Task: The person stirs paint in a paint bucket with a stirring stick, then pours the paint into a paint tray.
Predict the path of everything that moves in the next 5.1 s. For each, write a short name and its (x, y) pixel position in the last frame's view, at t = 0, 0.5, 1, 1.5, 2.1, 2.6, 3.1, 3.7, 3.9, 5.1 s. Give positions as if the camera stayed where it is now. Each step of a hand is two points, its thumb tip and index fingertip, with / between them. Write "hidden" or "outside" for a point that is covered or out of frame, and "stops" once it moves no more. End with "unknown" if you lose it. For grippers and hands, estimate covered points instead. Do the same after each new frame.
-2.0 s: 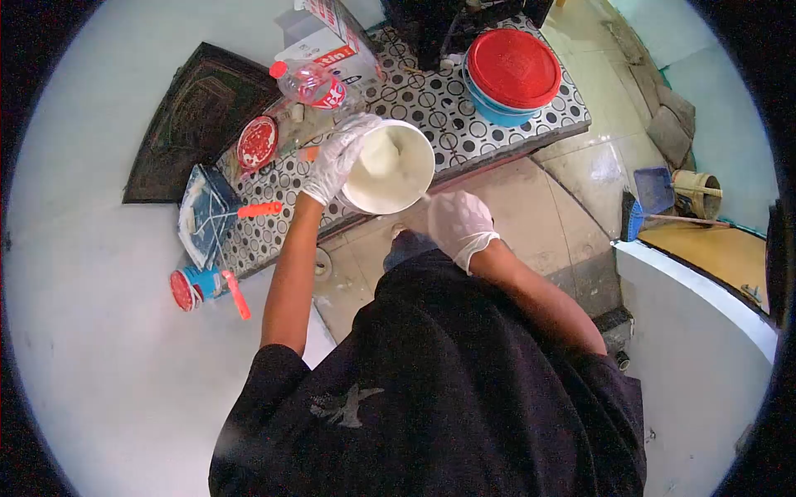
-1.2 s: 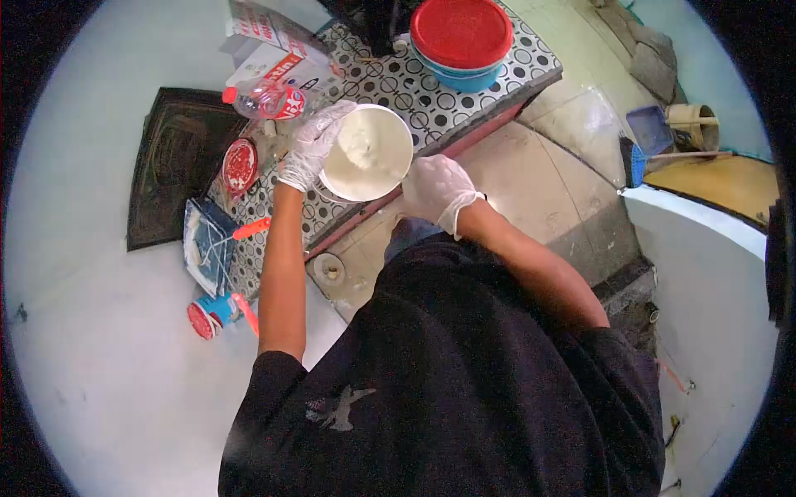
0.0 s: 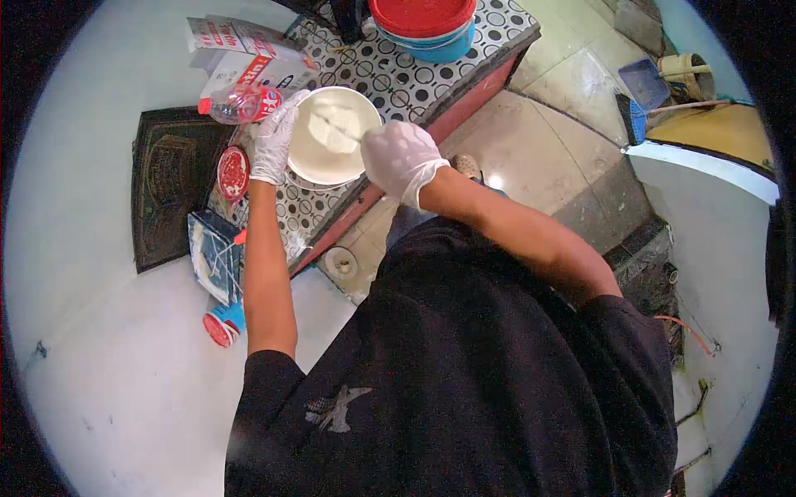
white and blue paint bucket: (335, 135) (333, 135) (335, 131) (333, 127) (333, 125) (335, 122) (334, 124) (333, 119) (334, 118) (331, 126)
wooden stirring stick: (350, 135) (348, 145) (345, 124) (351, 124) (345, 118) (350, 127) (350, 131) (355, 127) (358, 132) (353, 155)
left hand: (297, 110)/(304, 97) (297, 108)/(304, 94) (299, 103)/(306, 89) (299, 99)/(307, 85) (297, 96)/(304, 84) (298, 93)/(305, 81) (298, 97)/(304, 84) (294, 91)/(302, 80) (294, 89)/(303, 79) (301, 99)/(307, 83)
right hand: (377, 163)/(379, 158) (374, 159)/(380, 157) (374, 149)/(376, 145) (368, 150)/(372, 145) (364, 148)/(364, 142) (366, 159)/(367, 153) (365, 159)/(365, 154) (372, 156)/(375, 156) (374, 157)/(377, 154) (378, 152)/(385, 153)

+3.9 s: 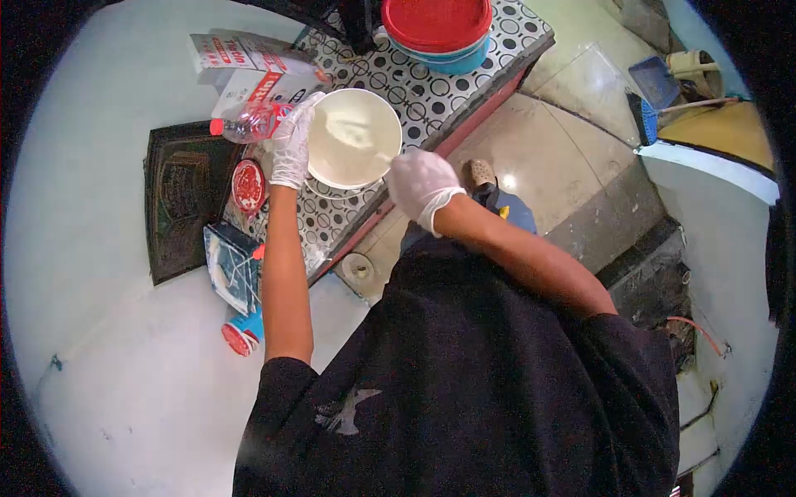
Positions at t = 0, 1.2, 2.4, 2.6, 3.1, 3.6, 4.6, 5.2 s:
white and blue paint bucket: (352, 138) (350, 147) (347, 148) (344, 148) (338, 147) (338, 152) (350, 163) (345, 154)
wooden stirring stick: (379, 155) (376, 180) (373, 148) (352, 145) (359, 160) (344, 144) (367, 199) (375, 187)
left hand: (310, 109)/(318, 97) (318, 119)/(323, 102) (314, 120)/(320, 104) (315, 122)/(319, 105) (300, 123)/(306, 109) (299, 131)/(305, 116) (307, 149)/(314, 131) (304, 131)/(311, 115)
right hand: (397, 181)/(399, 177) (401, 177)/(408, 177) (387, 158)/(393, 154) (374, 154)/(381, 151) (380, 165)/(383, 160) (374, 164)/(374, 157) (381, 231)/(385, 225) (395, 198)/(398, 195)

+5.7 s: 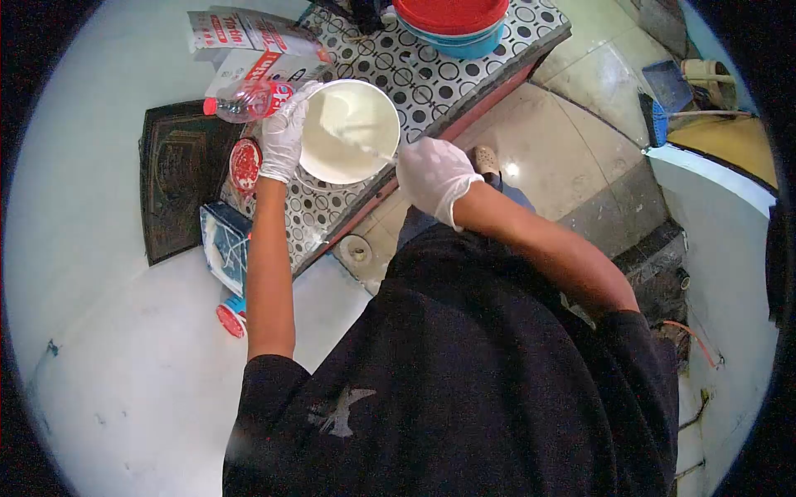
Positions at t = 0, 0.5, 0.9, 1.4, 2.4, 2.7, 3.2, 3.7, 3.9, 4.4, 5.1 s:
white and blue paint bucket: (348, 132) (339, 138) (320, 156) (320, 156) (327, 161) (317, 166) (323, 172) (326, 157) (338, 154) (339, 150) (342, 143)
wooden stirring stick: (379, 154) (373, 129) (333, 178) (313, 152) (313, 164) (309, 173) (343, 193) (356, 185) (352, 159) (350, 152) (371, 148)
left hand: (306, 105)/(314, 89) (293, 121)/(295, 107) (273, 155)/(274, 142) (278, 156)/(276, 146) (289, 173)/(283, 161) (280, 176)/(277, 172) (284, 182)/(274, 169) (278, 167)/(271, 153) (285, 157)/(279, 143) (289, 149)/(285, 134) (298, 135)/(294, 119)
right hand: (411, 174)/(413, 170) (398, 156)/(401, 147) (351, 178)/(356, 171) (315, 151)/(326, 142) (318, 156)/(328, 147) (321, 171)/(327, 161) (360, 197)/(367, 193) (383, 189)/(385, 184) (385, 175)/(385, 171) (376, 162)/(380, 155) (394, 150)/(400, 148)

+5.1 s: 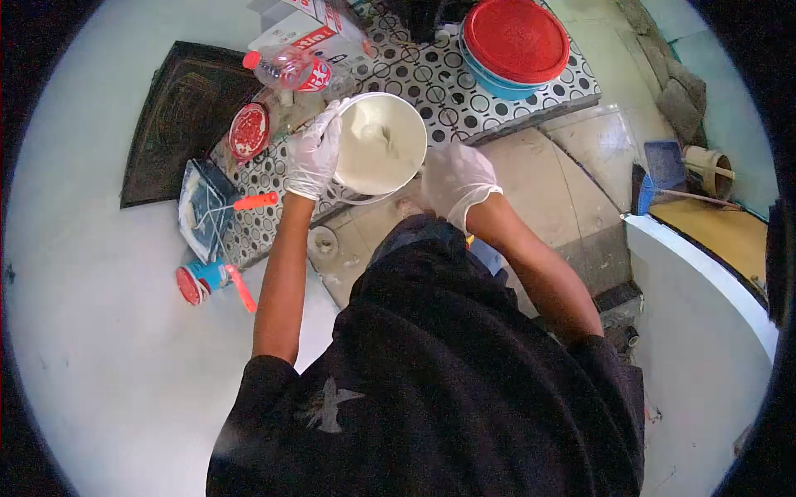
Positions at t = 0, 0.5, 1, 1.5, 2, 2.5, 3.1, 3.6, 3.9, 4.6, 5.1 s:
white and blue paint bucket: (376, 143) (377, 142) (375, 142) (373, 143) (369, 143) (371, 143) (370, 147) (326, 200) (307, 274) (314, 355) (331, 343)
wooden stirring stick: (409, 159) (407, 168) (412, 139) (414, 154) (412, 165) (414, 165) (414, 154) (365, 170) (328, 235) (315, 327) (349, 319)
left hand: (336, 121)/(336, 104) (340, 118)/(341, 105) (341, 117)/(341, 105) (342, 119)/(342, 103) (337, 117)/(339, 101) (339, 117)/(340, 102) (339, 129)/(332, 110) (290, 218)/(282, 212) (285, 293)/(282, 291) (311, 365)/(301, 360) (319, 352)/(318, 350)
right hand: (431, 168)/(435, 167) (431, 166)/(435, 165) (435, 163)/(445, 161) (436, 154)/(445, 150) (437, 152)/(446, 152) (433, 161)/(445, 156) (436, 154)/(448, 150) (358, 171)/(384, 163) (334, 224)/(334, 190) (235, 281)/(244, 281) (297, 314)/(311, 313)

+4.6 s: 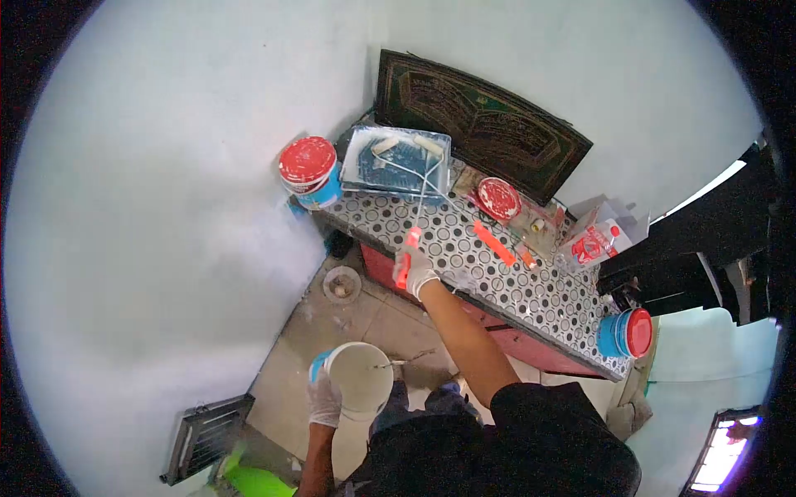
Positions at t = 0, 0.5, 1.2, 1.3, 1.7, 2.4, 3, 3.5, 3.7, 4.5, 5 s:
white and blue paint bucket: (357, 378) (388, 385) (583, 436) (598, 437) (645, 415) (674, 353) (675, 320) (679, 275) (678, 254) (663, 176) (635, 144)
wooden stirring stick: (404, 360) (437, 383) (593, 453) (606, 455) (650, 433) (685, 352) (682, 312) (687, 271) (686, 248) (665, 172) (638, 141)
long paint roller with orange-pink handle: (420, 209) (489, 240) (620, 468) (624, 467) (643, 440) (672, 354) (676, 301) (668, 249) (660, 227) (656, 189) (635, 149)
left hand: (338, 382)/(326, 365) (367, 381)/(360, 377) (587, 417)/(582, 412) (604, 418)/(600, 414) (650, 396)/(648, 394) (672, 347)/(670, 346) (674, 318)/(670, 318) (676, 272)/(673, 270) (676, 254)/(673, 252) (662, 172)/(658, 170) (633, 141)/(629, 140)
right hand: (401, 244)/(401, 254) (482, 346)/(481, 356) outside outside (612, 472)/(606, 476) (667, 389)/(665, 394) (681, 333)/(681, 337) (673, 273)/(673, 281) (666, 251)/(666, 258) (662, 206)/(663, 211) (646, 164)/(648, 168)

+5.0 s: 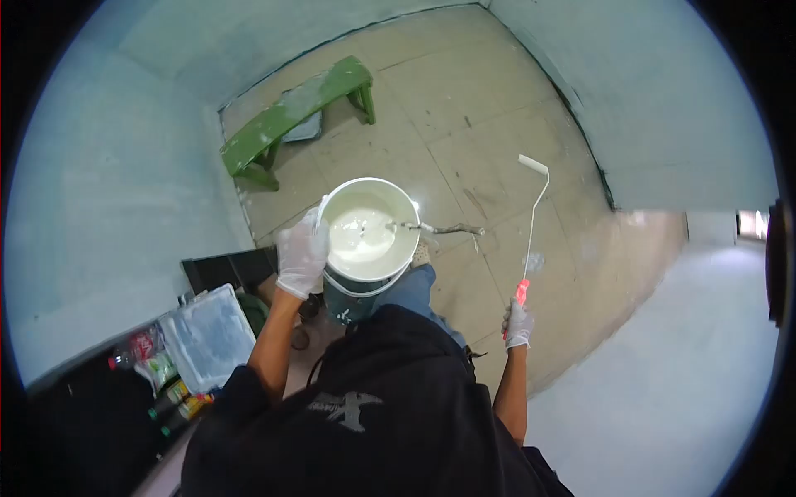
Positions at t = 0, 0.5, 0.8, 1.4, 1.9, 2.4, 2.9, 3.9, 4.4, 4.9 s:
white and blue paint bucket: (368, 230) (347, 188) (322, 205) (251, 196) (237, 184) (257, 177) (254, 240) (308, 317) (299, 331) (298, 323)
wooden stirring stick: (438, 229) (371, 158) (329, 169) (277, 175) (241, 181) (234, 195) (226, 214) (270, 318) (261, 329) (259, 314)
long paint roller with orange-pink handle: (531, 236) (452, 99) (365, 48) (303, 85) (302, 78) (315, 79) stops
blue paint-stained tray: (301, 119) (301, 119) (301, 119) (303, 110) (310, 94) stops
green and white plastic pouch: (157, 369) (157, 369) (157, 369) (157, 369) (157, 369) (157, 369) (157, 369) (161, 383) (154, 391) (118, 425)
left hand: (327, 220)/(328, 208) (323, 203)/(318, 202) (306, 224)/(305, 228) (233, 209)/(234, 213) (216, 195)/(219, 203) (238, 192)/(243, 197) (266, 266)/(271, 272) (336, 326)/(345, 329) (325, 344)/(336, 347) (323, 341)/(331, 349)
right hand: (515, 292)/(511, 305) (487, 140)/(494, 153) (395, 61)/(401, 68) (299, 84)/(300, 85) (302, 82)/(303, 89) (315, 75)/(328, 76) (210, 140)/(211, 137) (150, 392)/(150, 388) (137, 398)/(137, 395) (100, 423)/(99, 426)

